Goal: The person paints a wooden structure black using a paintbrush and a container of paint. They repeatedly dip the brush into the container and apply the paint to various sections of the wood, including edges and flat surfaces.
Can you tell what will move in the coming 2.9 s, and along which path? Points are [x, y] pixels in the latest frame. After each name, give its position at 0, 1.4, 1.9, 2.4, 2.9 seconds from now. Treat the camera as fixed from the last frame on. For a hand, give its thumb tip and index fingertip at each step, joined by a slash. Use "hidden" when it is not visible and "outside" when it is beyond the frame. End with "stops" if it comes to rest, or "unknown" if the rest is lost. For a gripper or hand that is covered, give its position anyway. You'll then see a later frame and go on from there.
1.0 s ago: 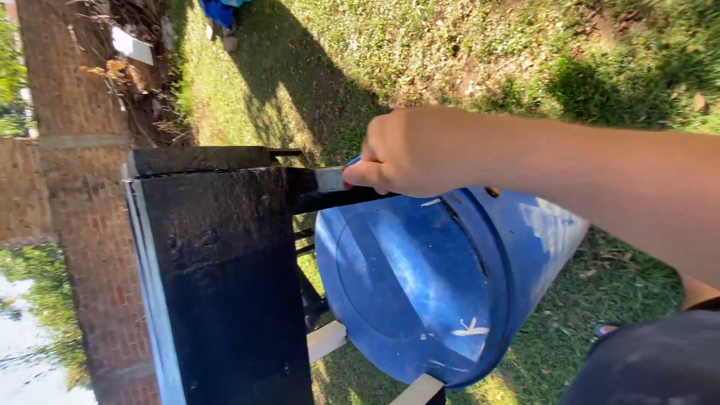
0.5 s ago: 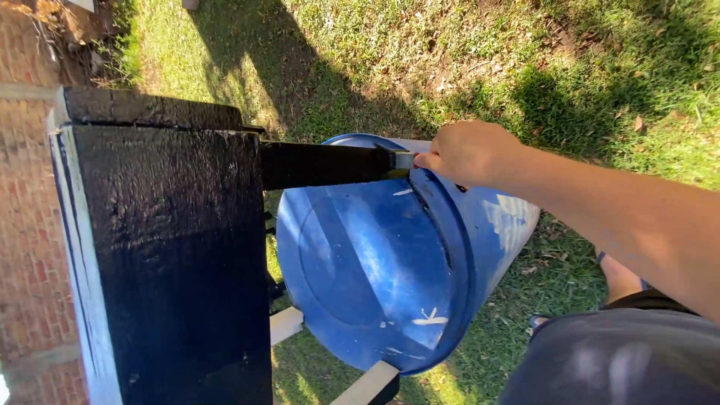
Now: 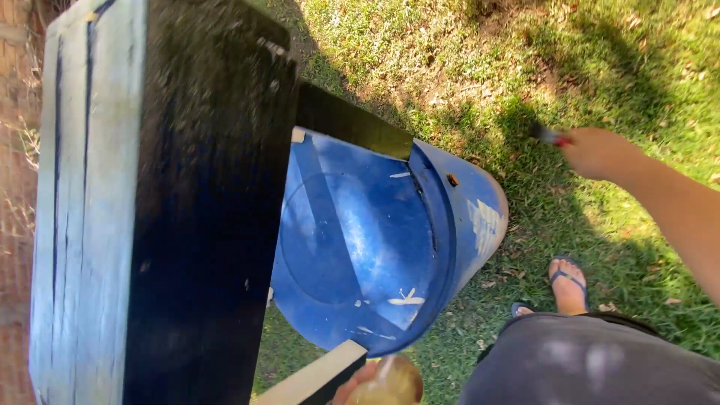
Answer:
paintbrush with red and yellow handle: [560, 139] hidden outside outside outside
small yellowish paint jar: [386, 385] outside outside outside outside
left hand: [429, 394]/[358, 369] outside outside outside outside

